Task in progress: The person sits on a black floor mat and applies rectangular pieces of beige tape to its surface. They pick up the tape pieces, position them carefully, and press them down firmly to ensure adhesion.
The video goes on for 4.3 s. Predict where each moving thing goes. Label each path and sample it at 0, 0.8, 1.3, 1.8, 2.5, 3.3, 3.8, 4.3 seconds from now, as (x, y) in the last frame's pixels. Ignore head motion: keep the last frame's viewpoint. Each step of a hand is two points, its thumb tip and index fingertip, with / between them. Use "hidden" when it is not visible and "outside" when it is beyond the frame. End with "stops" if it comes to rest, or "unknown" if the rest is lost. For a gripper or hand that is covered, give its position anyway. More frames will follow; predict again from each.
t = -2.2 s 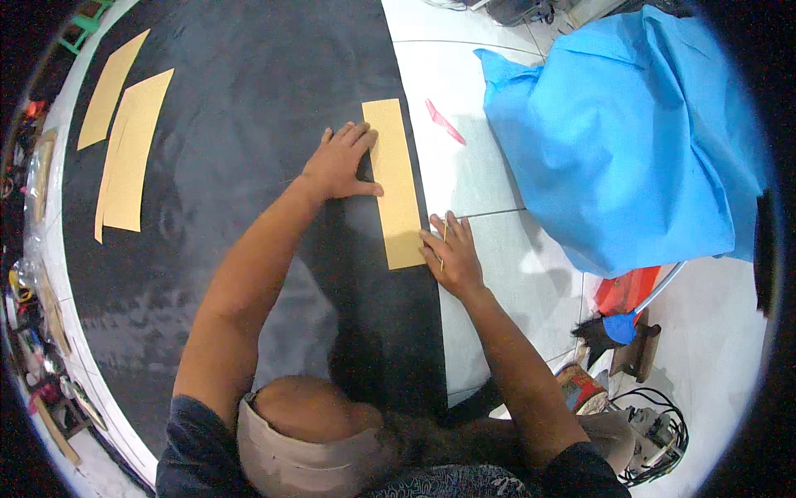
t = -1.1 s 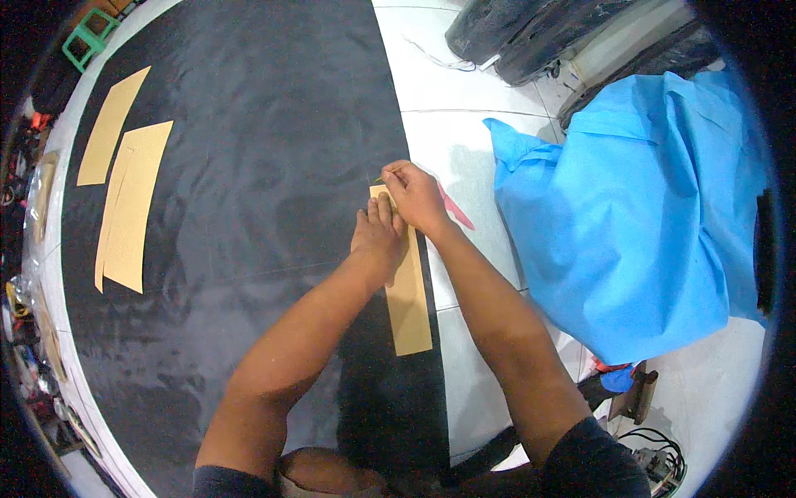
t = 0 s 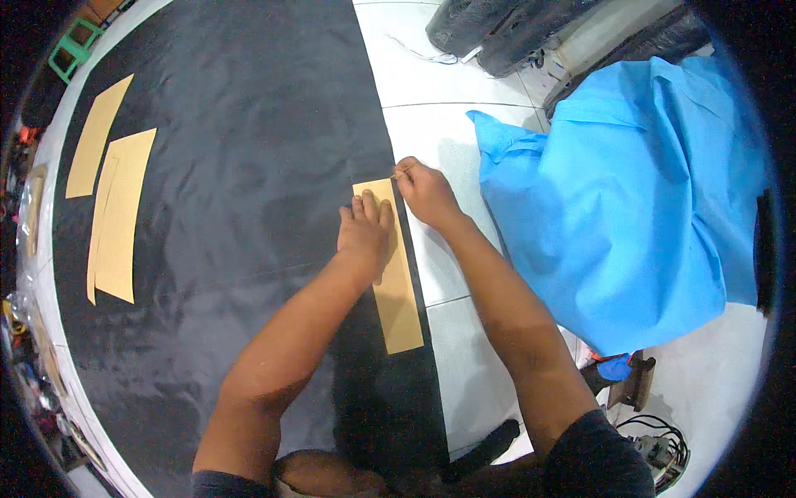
thin yellowish marking pen: (397, 174) (399, 225) (411, 267) (403, 289) (400, 285) (417, 246) (407, 245) (416, 315)
right hand: (401, 172)/(400, 169) (403, 233)/(401, 227) (414, 284)/(413, 277) (408, 303)/(397, 288) (407, 300)/(399, 292) (424, 249)/(417, 244) (410, 252)/(408, 243) (420, 329)/(417, 322)

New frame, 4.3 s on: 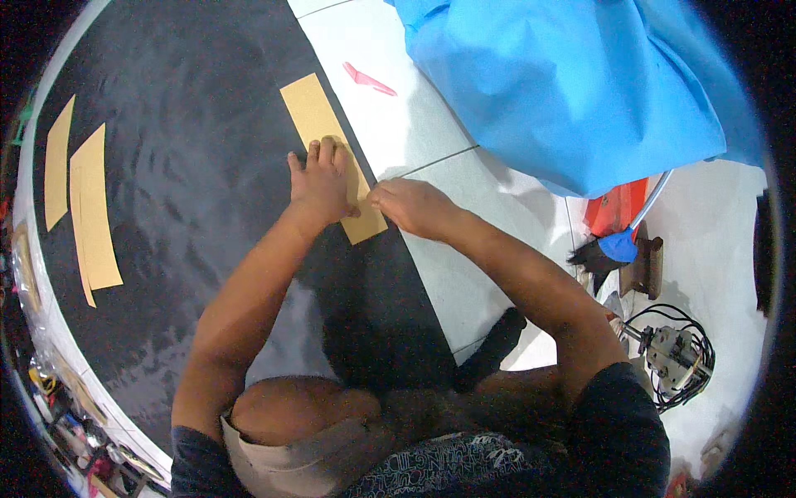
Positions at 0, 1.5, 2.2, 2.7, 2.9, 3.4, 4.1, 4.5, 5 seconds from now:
beige rectangular paper strip: (332, 156) (333, 157) (266, 82) (282, 43) stops
thin yellowish marking pen: (372, 199) (379, 202) (359, 122) (348, 75) (328, 62) (324, 67) (326, 69) (327, 68) (332, 61)
left hand: (353, 215)/(337, 146) (356, 221)/(341, 154) (274, 135)/(261, 89) (292, 97)/(274, 53) (292, 93)/(274, 49) (288, 85)/(273, 46) stops
right hand: (379, 213)/(376, 207) (391, 198)/(384, 192) (433, 174)/(423, 170) (335, 79)/(331, 69) (316, 69)/(313, 56) (310, 80)/(308, 65) (310, 82)/(310, 70) (312, 80)/(310, 67) (316, 74)/(314, 60)

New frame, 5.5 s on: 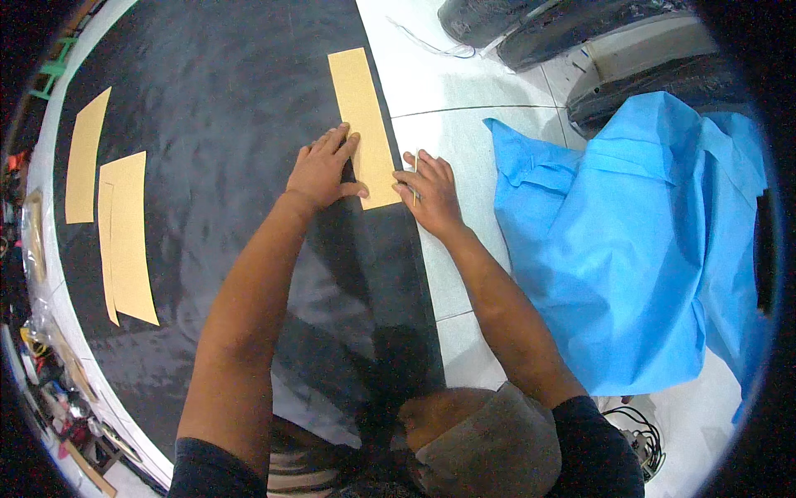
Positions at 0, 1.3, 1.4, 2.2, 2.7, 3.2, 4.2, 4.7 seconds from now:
thin yellowish marking pen: (415, 178) (412, 183) (412, 182) (413, 187) (416, 81) (338, 54) (356, 55) (374, 49)
left hand: (363, 196)/(355, 134) (368, 166)/(359, 125) (369, 152)/(360, 117) (367, 158)/(359, 91) stops
right hand: (397, 188)/(397, 173) (399, 189)/(397, 175) (398, 189)/(396, 175) (398, 197)/(396, 182) (407, 80)/(403, 75) (338, 50)/(340, 52) (359, 53)/(359, 51) (371, 45)/(374, 48)

